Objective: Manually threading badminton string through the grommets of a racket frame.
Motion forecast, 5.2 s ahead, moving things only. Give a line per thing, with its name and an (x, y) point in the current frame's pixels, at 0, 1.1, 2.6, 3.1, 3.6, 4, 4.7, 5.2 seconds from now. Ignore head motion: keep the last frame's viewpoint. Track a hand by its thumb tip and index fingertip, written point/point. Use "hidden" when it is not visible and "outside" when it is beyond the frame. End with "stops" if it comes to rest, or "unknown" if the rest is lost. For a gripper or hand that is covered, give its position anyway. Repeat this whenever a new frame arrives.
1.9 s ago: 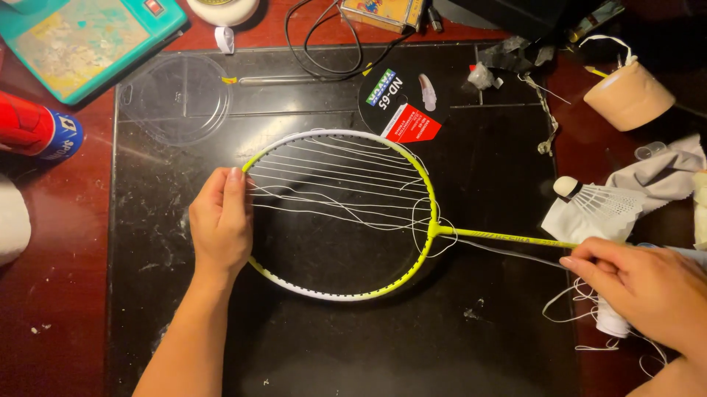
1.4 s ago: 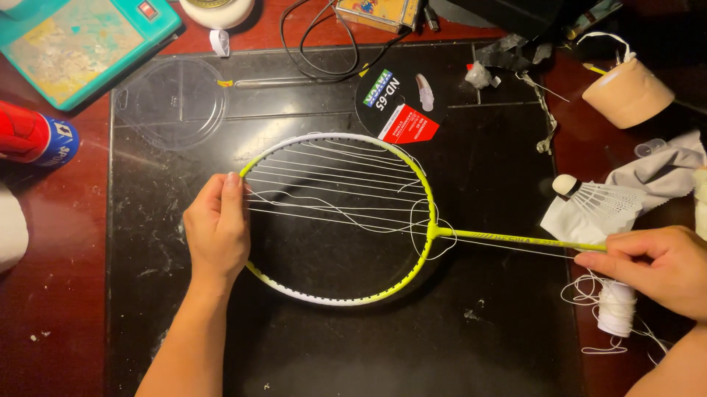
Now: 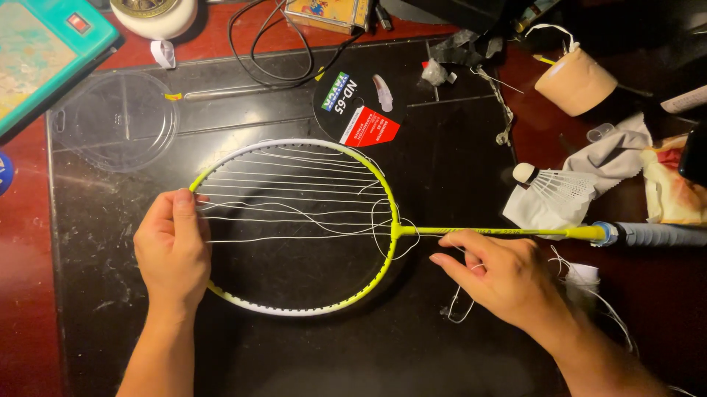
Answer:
yellow and white badminton racket: (349, 228) (346, 231) (365, 232) (363, 238) (361, 239) (357, 234) (355, 237) (360, 236)
white badminton string: (360, 228) (356, 229) (375, 226) (370, 232) (379, 233) (369, 229) stops
left hand: (185, 193)/(206, 204) (243, 228)/(236, 211) (209, 195)/(222, 199) (209, 201)/(223, 210) (204, 202)/(218, 212) (204, 197)/(218, 206) (200, 198)/(214, 208) (212, 197)/(223, 211)
right hand: (441, 261)/(448, 242) (451, 241)/(457, 227) (529, 255)/(535, 243) (494, 297)/(504, 302) (546, 276)/(567, 275) (539, 265)/(558, 245) (432, 279)/(438, 275) (445, 262)/(449, 265)

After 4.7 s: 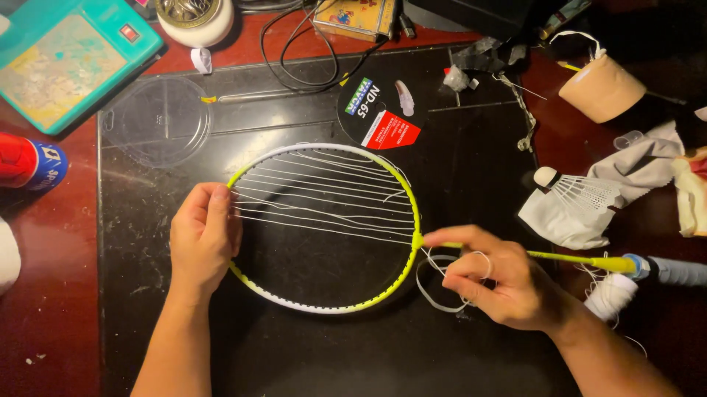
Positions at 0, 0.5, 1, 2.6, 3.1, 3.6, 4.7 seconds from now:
yellow and white badminton racket: (371, 234) (377, 233) (378, 238) (400, 279) (401, 309) (383, 315) (379, 303)
white badminton string: (380, 229) (385, 230) (386, 233) hidden (409, 300) (376, 301) (362, 289)
left hand: (221, 189)/(235, 200) (233, 189)/(243, 203) (229, 191)/(240, 210) (226, 242)/(240, 251) (240, 295)/(247, 274) (250, 269)/(260, 250) (257, 256)/(269, 237)
right hand: (449, 279)/(455, 276) (463, 263)/(466, 265) (459, 269)/(477, 264) unknown

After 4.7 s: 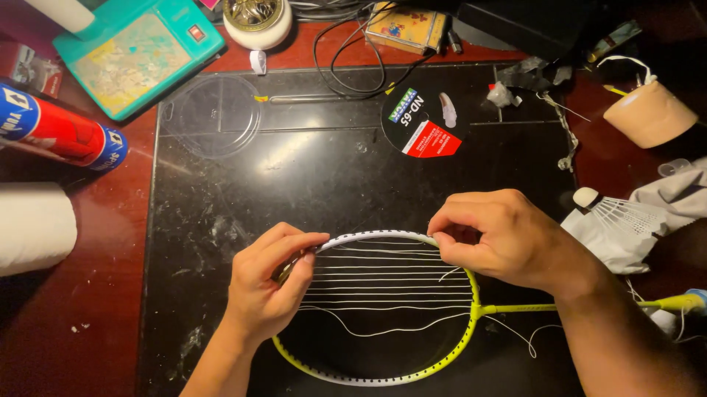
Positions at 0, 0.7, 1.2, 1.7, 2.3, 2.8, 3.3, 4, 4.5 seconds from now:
left hand: (308, 252)/(321, 235) (304, 258)/(318, 241) (306, 255)/(319, 239) (310, 254)/(322, 236) (305, 263)/(325, 234) (308, 248)/(313, 242) (315, 255)/(314, 260) (313, 235)/(326, 246) (320, 239)/(321, 259)
right hand: (439, 242)/(439, 237) (440, 242)/(433, 237) (444, 244)/(435, 237) (447, 241)/(451, 233) (444, 245)/(435, 235) (443, 274)/(434, 259) (454, 279)/(427, 244) (447, 278)/(430, 245) (444, 276)/(428, 248)

